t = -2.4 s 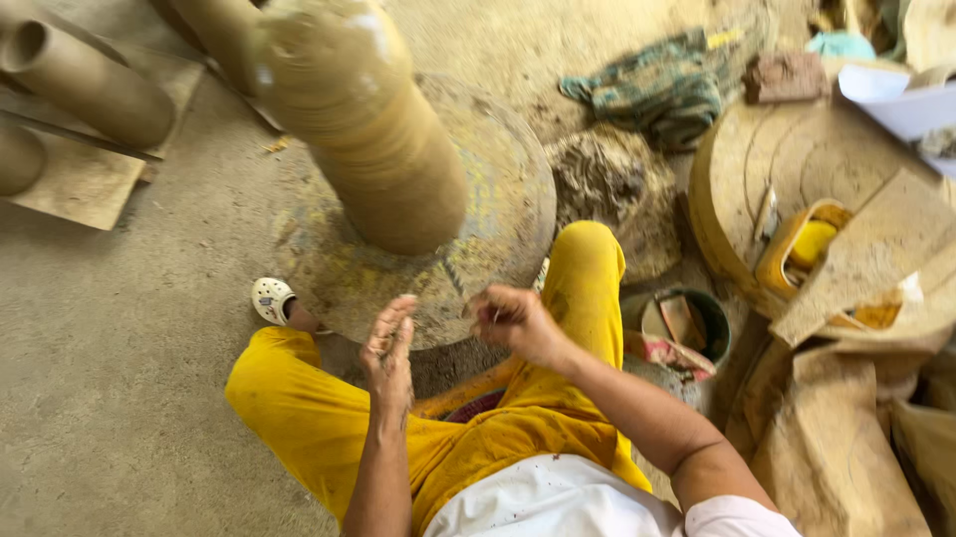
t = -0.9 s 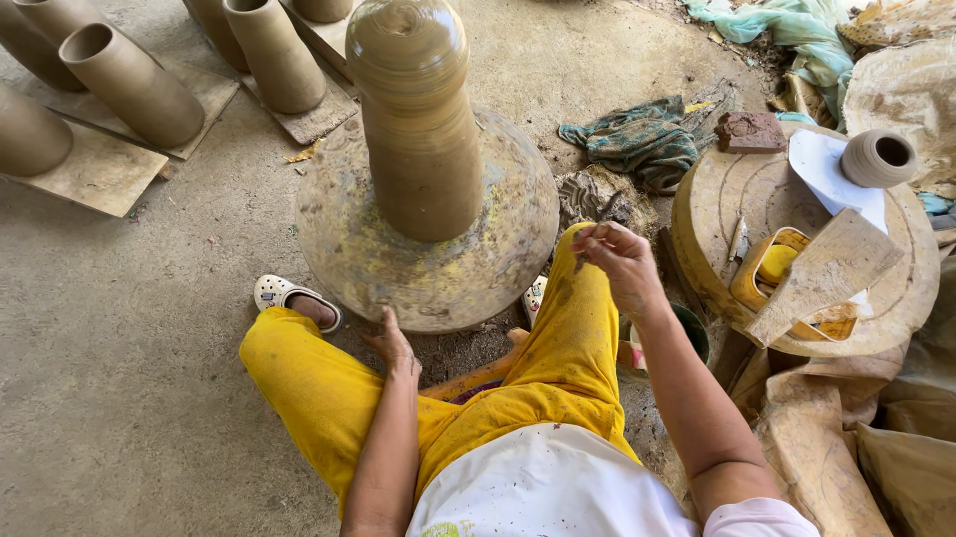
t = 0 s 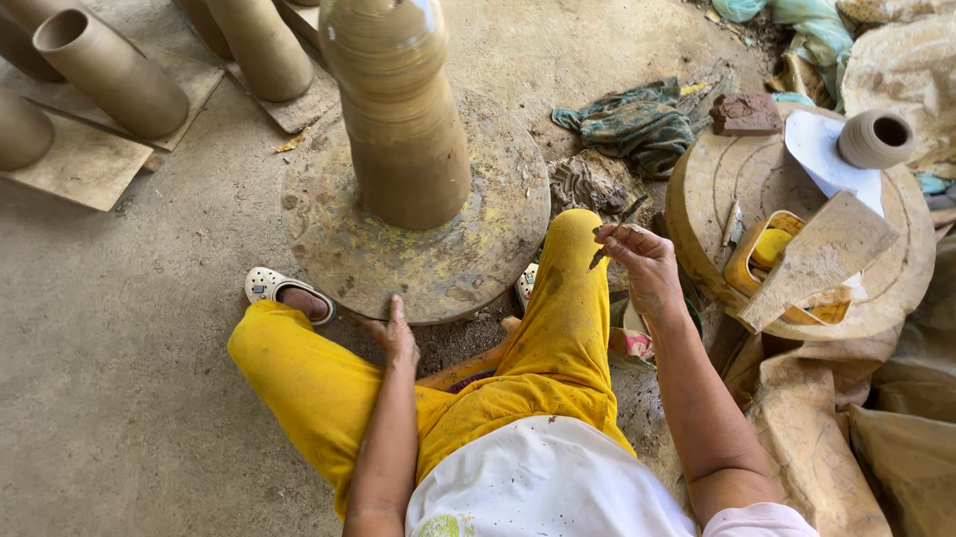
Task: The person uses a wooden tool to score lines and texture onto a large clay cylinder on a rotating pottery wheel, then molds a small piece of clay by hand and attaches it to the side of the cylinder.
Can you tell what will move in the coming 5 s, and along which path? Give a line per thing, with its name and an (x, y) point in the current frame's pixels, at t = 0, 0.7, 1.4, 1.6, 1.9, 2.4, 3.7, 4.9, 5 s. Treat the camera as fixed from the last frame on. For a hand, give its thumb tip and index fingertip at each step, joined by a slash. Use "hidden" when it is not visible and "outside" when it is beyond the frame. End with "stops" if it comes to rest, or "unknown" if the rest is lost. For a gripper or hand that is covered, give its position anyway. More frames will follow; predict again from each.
thin dark scoring tool: (617, 231) (557, 247) (523, 252) (482, 287) (452, 307) (472, 301) (429, 294) (502, 179) (492, 165)
left hand: (399, 297)/(353, 311) (353, 303)/(331, 308) (363, 300)/(328, 313) (386, 293)/(354, 278) (421, 293)/(425, 270) (429, 294)/(428, 275) (406, 309)/(389, 291) (376, 312)/(327, 313) (374, 310)/(323, 310)
right hand: (607, 239)/(602, 230) (557, 255)/(549, 237) (530, 271)/(528, 233) (494, 297)/(478, 276) (470, 320)/(447, 297) (469, 309)/(453, 288) (431, 302)/(417, 290) (500, 187)/(496, 163) (495, 173)/(490, 153)

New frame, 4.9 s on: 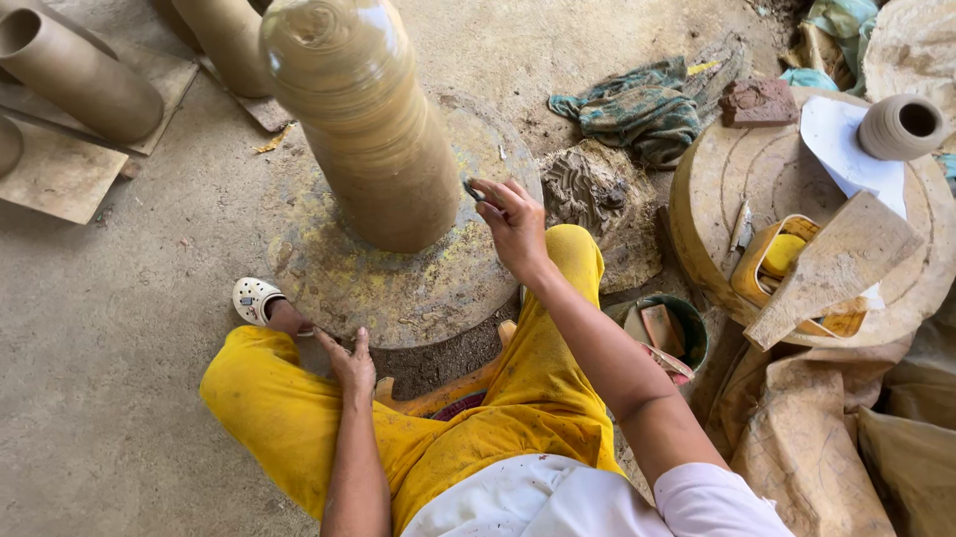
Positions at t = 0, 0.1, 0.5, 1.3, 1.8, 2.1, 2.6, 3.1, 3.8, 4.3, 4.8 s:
thin dark scoring tool: (480, 197) (468, 183) (453, 150) (452, 156) (450, 157) (448, 160) (446, 162) (447, 166) (456, 175) (461, 180) (467, 181)
left hand: (363, 327)/(313, 329) (360, 325)/(309, 326) (347, 325)/(299, 322) (328, 320)/(291, 317) (324, 318)/(290, 314) (324, 319)/(290, 313) (321, 314)/(287, 312) stops
right hand: (478, 206)/(472, 181) (472, 191)/(465, 170) (456, 156)/(454, 145) (454, 159)/(453, 148) (453, 163)/(454, 154) (453, 166)/(456, 158) (449, 169)/(456, 163) (453, 174)/(456, 169) (460, 181)/(466, 181) stops

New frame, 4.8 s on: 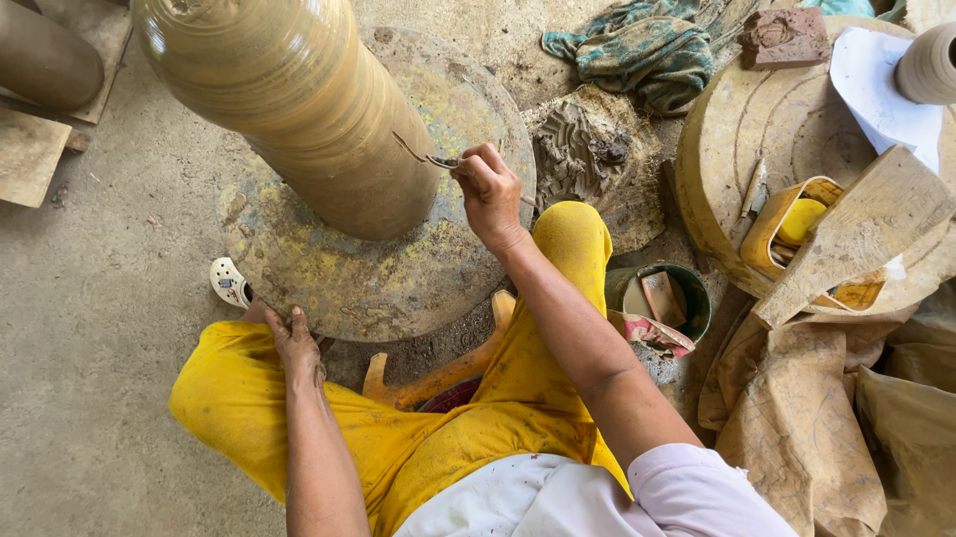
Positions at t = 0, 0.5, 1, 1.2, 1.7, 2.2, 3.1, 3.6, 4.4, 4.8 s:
tall domed clay cylinder: (291, 101) (291, 101) (291, 101) (291, 101) (291, 101) (291, 101) (291, 101) (291, 101) (300, 112) (312, 100)
thin dark scoring tool: (453, 164) (430, 156) (430, 152) (427, 152) (429, 157) (440, 166) (449, 172) (394, 283) (388, 234) (415, 226)
left hand: (299, 308)/(267, 305) (302, 308)/(269, 301) (305, 306)/(272, 306) (304, 304)/(272, 305) (305, 303)/(272, 303) (304, 302)/(269, 303) (315, 309)/(275, 310) (374, 294)/(374, 276) (415, 312)/(356, 271) (411, 317)/(362, 261)
right hand: (451, 166)/(458, 167) (433, 162)/(440, 158) (433, 158)/(438, 157) (436, 159)/(438, 156) (431, 167)/(440, 163) (439, 173)/(447, 172) (454, 176)/(457, 177) (422, 283)/(403, 280) (398, 245)/(397, 228) (422, 236)/(421, 217)

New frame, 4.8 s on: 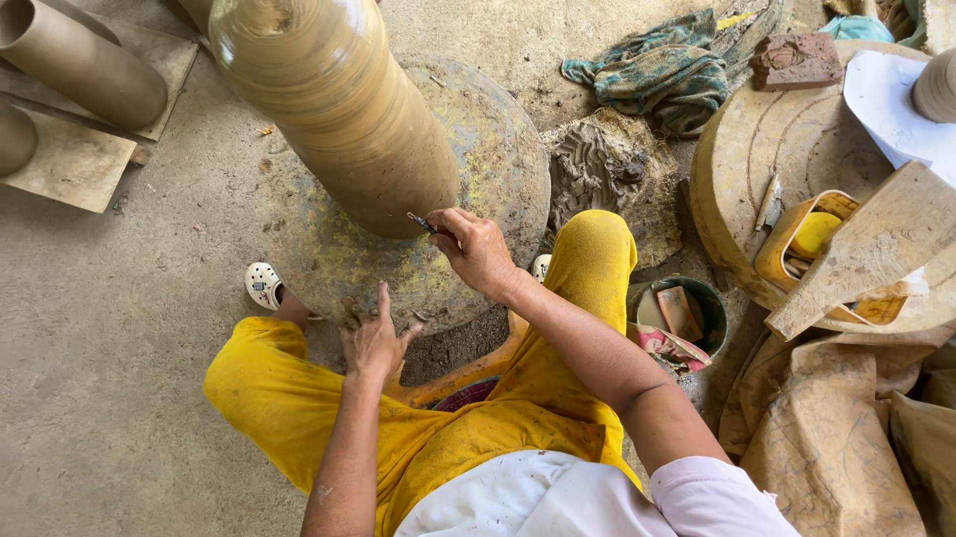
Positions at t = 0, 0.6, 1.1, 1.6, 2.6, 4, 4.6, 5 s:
thin dark scoring tool: (427, 227) (439, 220) (423, 218) (390, 225) (487, 151) (457, 212) (468, 189) (489, 176)
left hand: (424, 318)/(379, 262) (305, 291)/(283, 298) (340, 300)/(326, 316) (333, 292)/(287, 303) (350, 223)/(315, 184) (281, 188)/(294, 146) (295, 204)/(298, 158) (295, 203)/(286, 149)
right hand: (433, 237)/(433, 219) (443, 233)/(443, 212) (426, 235)/(423, 205) (394, 240)/(393, 212) (484, 160)/(471, 152) (446, 219)/(443, 178) (453, 197)/(449, 156) (467, 185)/(489, 155)

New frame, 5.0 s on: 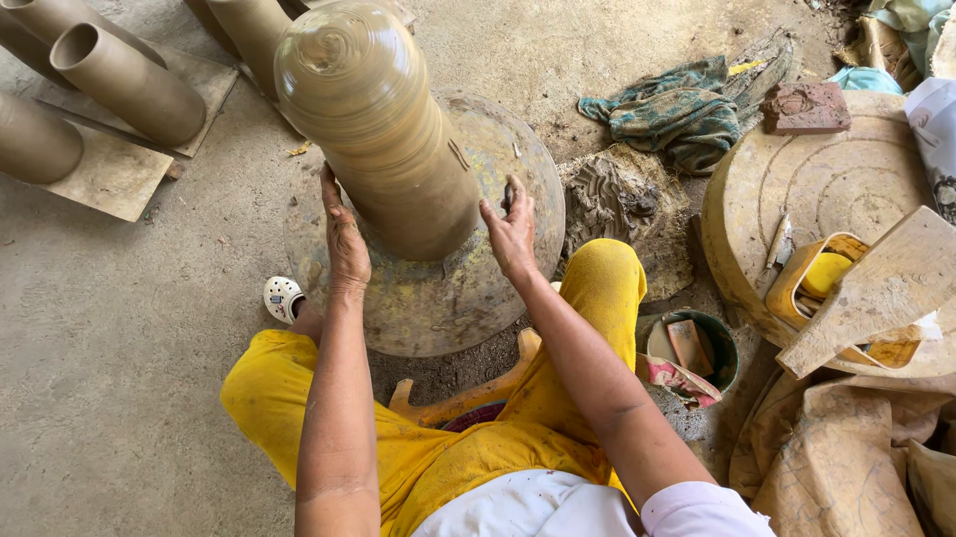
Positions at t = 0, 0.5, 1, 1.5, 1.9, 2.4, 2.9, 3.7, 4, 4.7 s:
thin dark scoring tool: (508, 198) (492, 205) (403, 239) (409, 223) (416, 214) (418, 208) (427, 222) (437, 236) (429, 203) (436, 225)
left hand: (329, 213)/(322, 163) (365, 239)/(337, 190) (377, 255)/(343, 215) (400, 300)/(368, 279) (415, 303)/(381, 291) (422, 305)/(394, 296) unknown
right hand: (486, 206)/(508, 178) (485, 212)/(486, 191) (407, 252)/(407, 235) (413, 235)/(418, 230) (419, 226)/(426, 220) (420, 220)/(430, 223) (427, 234)/(441, 240) (440, 245)/(456, 257) (429, 216)/(444, 223) (435, 233)/(450, 238)

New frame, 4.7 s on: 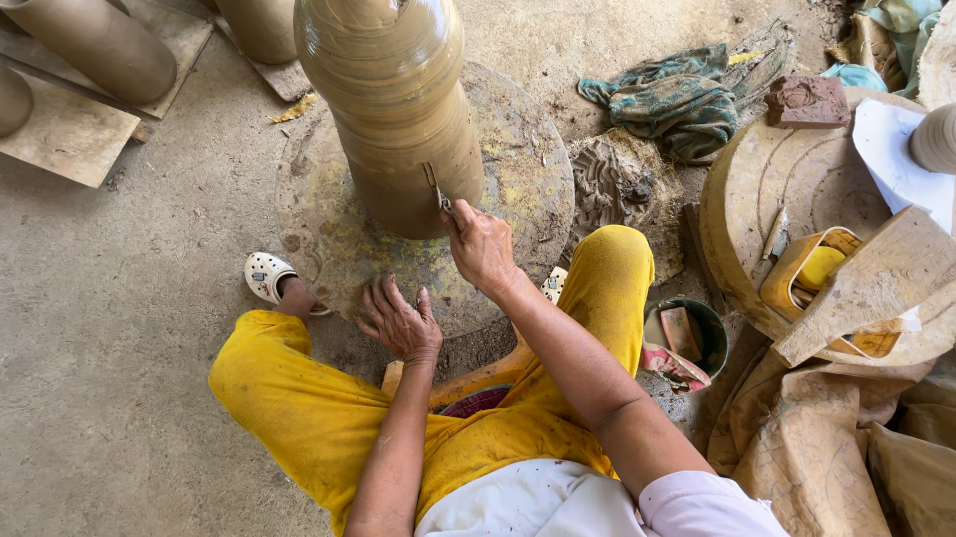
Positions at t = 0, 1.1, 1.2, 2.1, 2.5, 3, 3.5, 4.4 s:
thin dark scoring tool: (445, 204) (439, 202) (435, 201) (442, 220) (446, 218) (452, 222) (441, 287) (512, 173)
left hand: (424, 286)/(389, 275) (422, 284)/(388, 274) (423, 284)/(388, 273) (421, 284)/(388, 274) (421, 284)/(386, 274) (419, 284)/(385, 273) (376, 282)/(330, 263) (423, 237)/(357, 192)
right hand: (443, 213)/(458, 219) (435, 207)/(451, 214) (434, 208)/(447, 214) (438, 225)/(450, 231) (445, 227)/(456, 237) (452, 229)/(463, 239) (442, 299)/(425, 268) (494, 184)/(496, 155)

